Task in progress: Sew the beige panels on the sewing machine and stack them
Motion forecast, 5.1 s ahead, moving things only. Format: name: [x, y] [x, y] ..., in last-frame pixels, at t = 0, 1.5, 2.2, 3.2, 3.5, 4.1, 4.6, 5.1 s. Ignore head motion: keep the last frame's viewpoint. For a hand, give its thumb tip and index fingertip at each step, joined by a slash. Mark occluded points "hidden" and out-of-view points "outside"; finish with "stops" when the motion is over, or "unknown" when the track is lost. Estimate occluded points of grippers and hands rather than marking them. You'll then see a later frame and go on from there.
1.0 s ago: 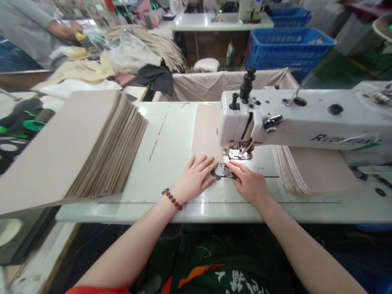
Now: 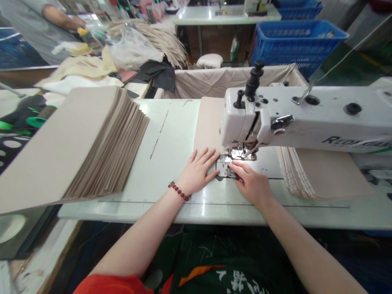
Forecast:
beige fabric panel: [212, 126] [185, 190] [196, 200] [188, 214] [164, 224] [61, 138] [51, 149] [51, 149]
beige fabric panel: [331, 171] [331, 171] [331, 171] [331, 171] [331, 171] [331, 171] [330, 175] [251, 226]
dark thread snips: [236, 177] [264, 252] [260, 236] [268, 227] [283, 217] [307, 221] [332, 209] outside
left hand: [219, 172]/[221, 154] [170, 206]/[185, 194] [247, 233]/[246, 231] [120, 243]/[130, 233] unknown
right hand: [239, 178]/[229, 165] [261, 251]/[249, 235] [261, 244]/[261, 245] [258, 229]/[256, 227] [269, 220]/[262, 220] [289, 215]/[283, 205] [322, 207]/[319, 187] outside

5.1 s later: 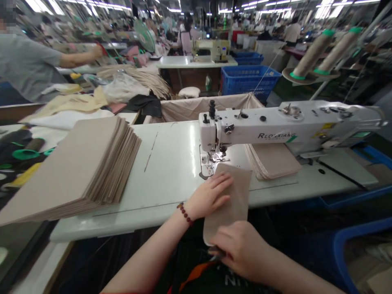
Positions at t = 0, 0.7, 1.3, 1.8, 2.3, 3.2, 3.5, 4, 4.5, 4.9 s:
beige fabric panel: [229, 203] [195, 216] [201, 200] [201, 198] [199, 190] [197, 166] [196, 159] [194, 150] [194, 141] [194, 140]
dark thread snips: [216, 253] [218, 175] stops
left hand: [226, 198]/[232, 181] [198, 184]/[202, 173] [204, 177]/[207, 167] [202, 176]/[206, 167] [200, 174]/[205, 167] unknown
right hand: [216, 256]/[215, 249] [220, 175]/[211, 166] stops

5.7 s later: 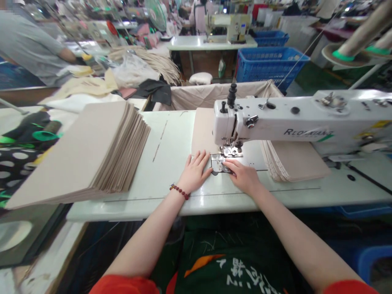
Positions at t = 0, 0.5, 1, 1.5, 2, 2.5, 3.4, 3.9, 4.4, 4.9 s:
beige fabric panel: [206, 131] [182, 191] [195, 199] [197, 198] [197, 198] [196, 198] [196, 197] [196, 198] [196, 196] [195, 195]
dark thread snips: [230, 171] [244, 186] [263, 218] [247, 218] [252, 215] [241, 200] [254, 212] [253, 212] stops
left hand: [212, 168]/[210, 154] [163, 198]/[174, 183] [228, 218]/[233, 202] [234, 215]/[237, 207] [235, 209]/[236, 205] [232, 200]/[233, 201] [236, 216]/[240, 205] [240, 215]/[240, 208] [237, 210]/[240, 207] [234, 209]/[236, 211]
right hand: [232, 173]/[223, 163] [241, 187]/[234, 179] [256, 216]/[256, 218] [245, 222]/[245, 224] [249, 218]/[250, 220] [243, 207]/[242, 208] [247, 210]/[244, 217] [245, 210]/[240, 210] [245, 211]/[239, 208] [244, 211]/[239, 212]

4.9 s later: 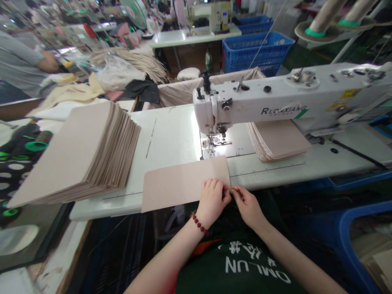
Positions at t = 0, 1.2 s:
beige fabric panel: [186, 182] [161, 175]
left hand: [225, 191]/[225, 192] [134, 169]/[130, 178]

